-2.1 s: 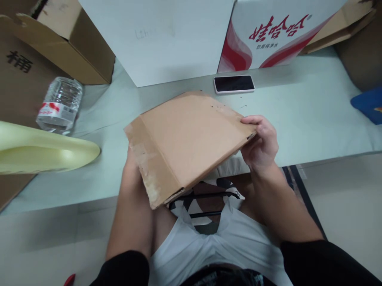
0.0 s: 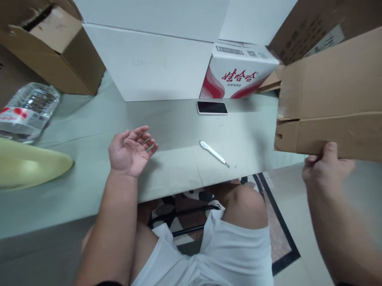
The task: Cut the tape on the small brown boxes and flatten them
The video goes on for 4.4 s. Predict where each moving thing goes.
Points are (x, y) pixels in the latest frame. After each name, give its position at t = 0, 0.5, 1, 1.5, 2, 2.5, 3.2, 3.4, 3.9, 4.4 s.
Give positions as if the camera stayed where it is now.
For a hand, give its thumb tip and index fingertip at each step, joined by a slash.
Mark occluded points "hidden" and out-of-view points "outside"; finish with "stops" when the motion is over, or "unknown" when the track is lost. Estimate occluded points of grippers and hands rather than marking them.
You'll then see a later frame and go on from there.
small brown cardboard box: (334, 99) (294, 56) (274, 81) stops
small brown box with torn surface: (63, 49) (63, 49) (63, 49) (63, 49) (85, 71) (159, 153) (148, 155) (152, 148) (155, 140) (159, 145)
left hand: (129, 128)/(141, 127) (135, 128)/(146, 128) (107, 134)/(118, 136) (84, 127)/(97, 132) (65, 126)/(83, 134) (101, 126)/(100, 118) (112, 122)/(90, 112) (89, 127)/(64, 104) (80, 128)/(80, 111) (126, 129)/(130, 118)
right hand: (321, 136)/(332, 148) (281, 94)/(284, 96) (229, 113)/(231, 111) (78, 88)/(69, 86) (78, 84)/(69, 84) (185, 155)/(184, 173) (202, 174)/(198, 174) (200, 165)/(197, 153) (185, 159)/(179, 156) (186, 164)/(181, 148)

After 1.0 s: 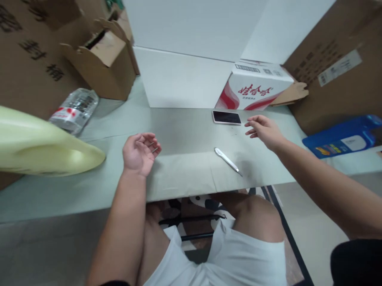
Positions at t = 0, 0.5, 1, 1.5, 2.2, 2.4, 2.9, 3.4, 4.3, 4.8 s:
small brown box with torn surface: (106, 65) (106, 65) (122, 79) (180, 154) (170, 155) (173, 150) (176, 142) (178, 147) (197, 141) (192, 150)
left hand: (141, 134)/(149, 136) (124, 126)/(133, 131) (113, 125)/(124, 132) (142, 127)/(142, 120) (149, 124)/(134, 115) (133, 127)/(119, 107) (130, 127)/(129, 113) (158, 131)/(161, 122) (177, 138)/(179, 164) (168, 131)/(163, 120)
right hand: (246, 123)/(247, 121) (118, 94)/(112, 92) (121, 91)/(113, 90) (211, 157)/(207, 173) (223, 176)/(218, 176) (219, 168)/(218, 157) (205, 162)/(200, 158) (205, 166)/(203, 151) (220, 164)/(216, 147) (206, 174)/(198, 162)

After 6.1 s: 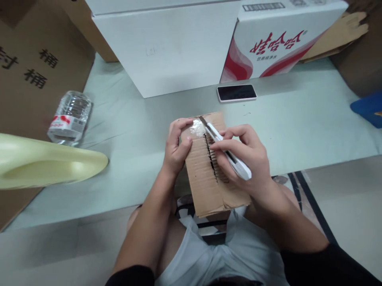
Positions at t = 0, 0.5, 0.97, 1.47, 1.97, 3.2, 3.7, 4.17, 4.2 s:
small brown box with torn surface: (214, 167) (213, 167) (213, 167) (213, 166) (214, 166) hidden (183, 137) (199, 135) (202, 135)
white utility knife: (227, 149) (229, 154) (235, 161) (236, 161) (231, 157) (341, 155) (261, 138) stops
right hand: (219, 150)/(213, 152) (222, 156)/(215, 158) (226, 162)/(222, 168) (227, 160)/(222, 165) (223, 160)/(218, 165) (298, 143)/(286, 145) (230, 145)/(219, 141) (232, 162)/(225, 124) (232, 162)/(226, 126)

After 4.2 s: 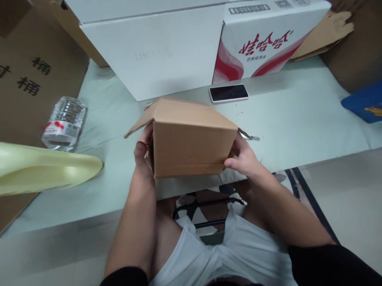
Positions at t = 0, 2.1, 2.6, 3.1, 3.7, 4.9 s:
small brown box with torn surface: (191, 137) (178, 135) (186, 148) (195, 163) (177, 119) hidden
right hand: (220, 162)/(215, 127) (239, 123)/(237, 119) unknown

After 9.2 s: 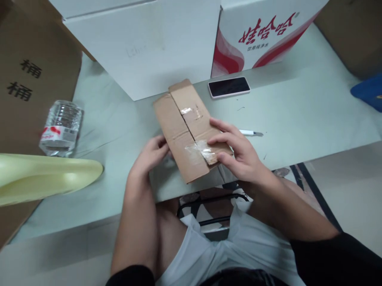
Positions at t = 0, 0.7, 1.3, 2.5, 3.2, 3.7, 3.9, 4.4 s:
small brown taped box: (190, 130) (192, 129) (197, 129) (197, 128) (195, 129) (194, 128) (188, 128) (170, 125)
white utility knife: (249, 133) (232, 128) (307, 142) (270, 157) (300, 173) (334, 152) (241, 119) (251, 133)
right hand: (216, 156)/(206, 143) (236, 132)/(233, 128) (251, 145)/(266, 134) (228, 165)/(226, 148) (233, 171)/(237, 142) (226, 157)/(222, 139) (233, 133)/(228, 123) (214, 143)/(204, 139)

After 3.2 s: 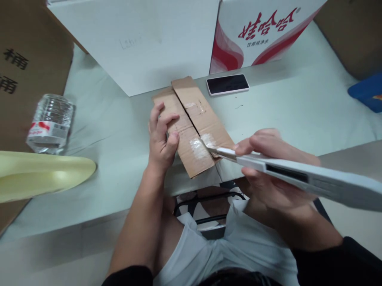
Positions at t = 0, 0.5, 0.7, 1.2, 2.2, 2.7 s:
small brown taped box: (192, 127) (191, 126) (186, 125) (168, 122) (191, 112) (182, 109)
white utility knife: (301, 173) (335, 152) (239, 117) (249, 131) stops
left hand: (178, 136)/(177, 118) (176, 137)/(175, 117) (168, 134)/(166, 115) (129, 119)/(129, 111) (160, 129)/(147, 109) (163, 135)/(159, 122)
right hand: (231, 170)/(236, 140) (224, 156)/(220, 137) (231, 131)/(226, 121) (212, 141)/(201, 137) (211, 141)/(220, 108) (208, 143)/(221, 109)

